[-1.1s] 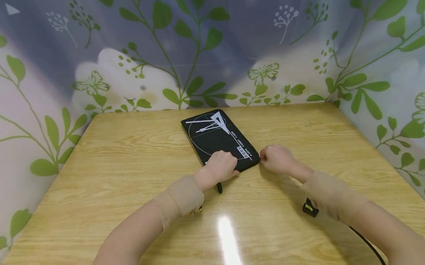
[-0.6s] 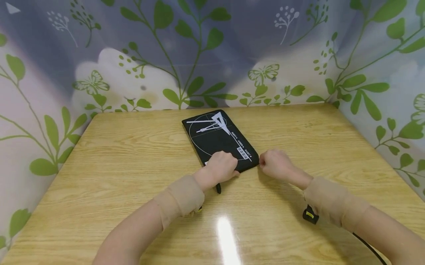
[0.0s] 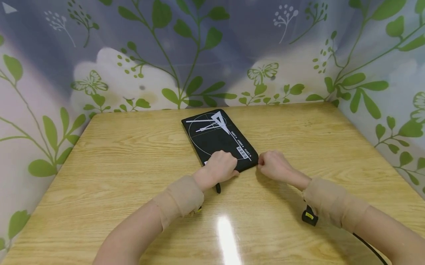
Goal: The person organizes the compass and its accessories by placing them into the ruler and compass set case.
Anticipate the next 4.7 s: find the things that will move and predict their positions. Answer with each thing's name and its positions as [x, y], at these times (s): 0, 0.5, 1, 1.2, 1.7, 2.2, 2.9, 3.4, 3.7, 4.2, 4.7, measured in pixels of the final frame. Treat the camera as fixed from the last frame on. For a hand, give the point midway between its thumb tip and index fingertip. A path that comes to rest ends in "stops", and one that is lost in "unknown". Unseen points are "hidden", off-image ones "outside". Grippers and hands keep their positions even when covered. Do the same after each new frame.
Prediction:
left hand: [234, 169] [234, 169] [234, 168] [233, 168] [234, 169] [234, 169] [230, 170] [220, 171] stops
right hand: [258, 165] [257, 166] [257, 166] [255, 167] [252, 169] [247, 170] [246, 170] [242, 173] [240, 173] [237, 174] [231, 176]

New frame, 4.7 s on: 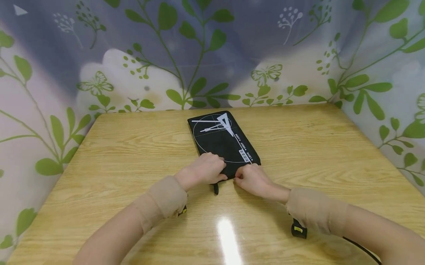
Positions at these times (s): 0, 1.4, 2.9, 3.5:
right hand: [235, 176] [233, 178] [221, 182] [218, 183]

